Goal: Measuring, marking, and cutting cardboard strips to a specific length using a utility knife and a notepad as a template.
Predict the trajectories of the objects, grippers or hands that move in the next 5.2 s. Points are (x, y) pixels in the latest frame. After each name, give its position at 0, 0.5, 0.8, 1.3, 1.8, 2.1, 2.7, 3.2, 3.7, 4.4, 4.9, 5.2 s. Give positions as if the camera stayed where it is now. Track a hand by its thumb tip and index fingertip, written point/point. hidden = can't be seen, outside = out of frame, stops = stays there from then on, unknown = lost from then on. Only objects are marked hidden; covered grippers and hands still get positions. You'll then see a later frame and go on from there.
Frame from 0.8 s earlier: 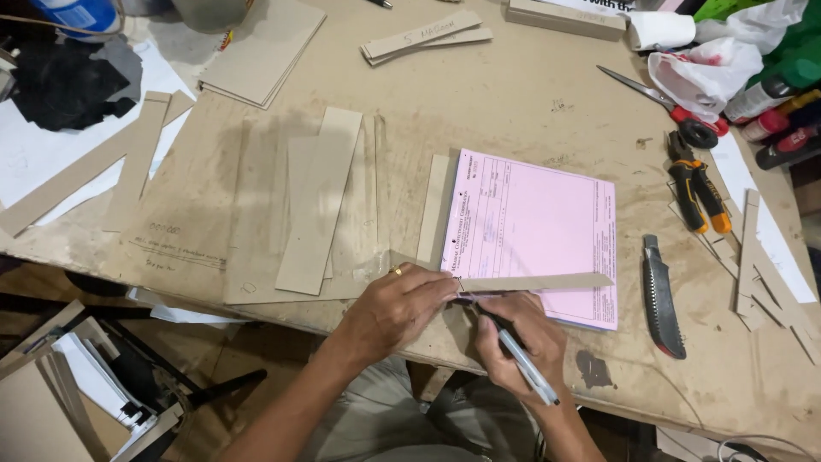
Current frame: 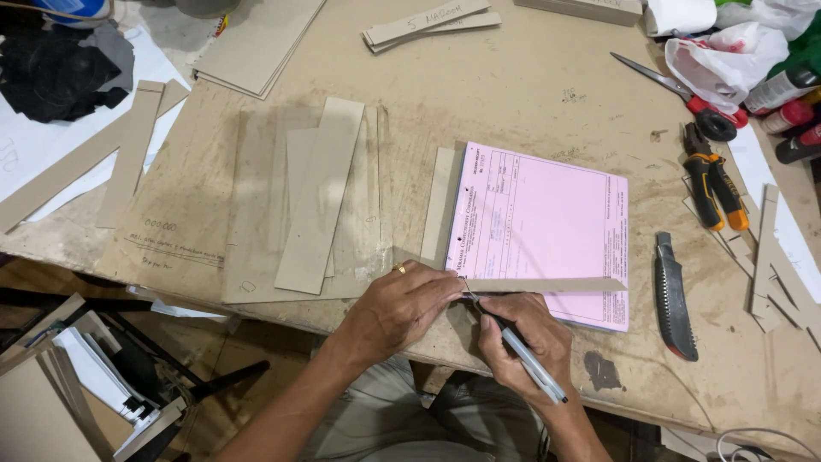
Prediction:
grey marker pen: (525, 355) (524, 355) (528, 356) (526, 356) (724, 318) (738, 307) stops
narrow cardboard strip: (534, 285) (534, 286) (534, 286) (534, 287) (534, 288) (537, 301) (617, 282) (619, 296) (634, 301) hidden hidden hidden
pink notepad: (540, 235) (540, 235) (540, 235) (540, 235) (540, 235) (540, 235) (541, 234) (548, 230) (544, 243) (510, 421) outside outside
left hand: (449, 299)/(461, 284) (449, 299)/(461, 283) (449, 300)/(461, 284) (448, 301)/(461, 283) (454, 299)/(462, 284) (462, 313)/(462, 298) (461, 230)/(432, 196) (479, 186)/(489, 202) (530, 251)/(507, 178) (439, 404)/(433, 340) outside/(532, 398) (442, 394)/(461, 344)
right hand: (485, 316)/(484, 304) (484, 316)/(482, 305) (484, 319)/(482, 311) (484, 318)/(483, 309) (702, 299)/(706, 267) (741, 320)/(764, 262) (616, 303)/(624, 278) (615, 304)/(626, 273) (613, 296)/(629, 272) outside/(568, 442) outside outside

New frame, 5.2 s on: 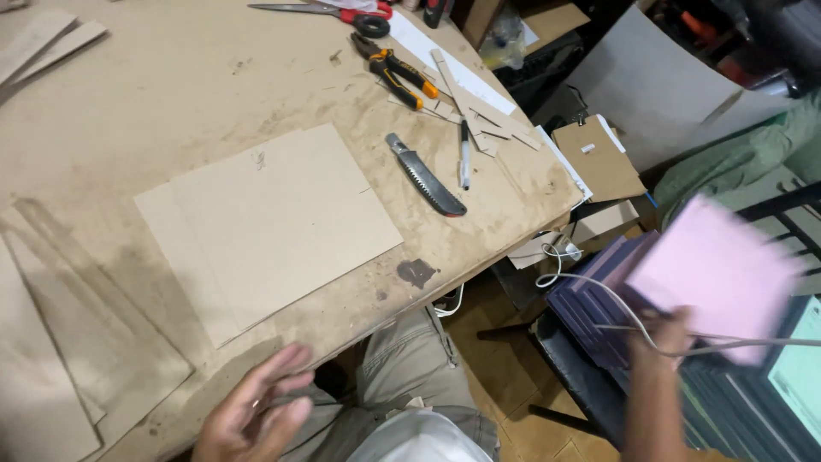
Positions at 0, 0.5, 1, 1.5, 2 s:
narrow cardboard strip: hidden hidden (450, 306) (346, 271) (368, 262)
pink notepad: (716, 272) (681, 294) hidden hidden hidden
wide cardboard strip: (28, 359) (28, 359) (28, 359) (14, 346) outside
left hand: (307, 407)/(299, 350) (296, 404)/(284, 353) (12, 435)/outside (79, 374)/outside outside
right hand: (681, 306)/(672, 312) (671, 343)/(669, 326) (448, 299)/(436, 278) (350, 274)/(338, 250) (371, 272)/(364, 245)

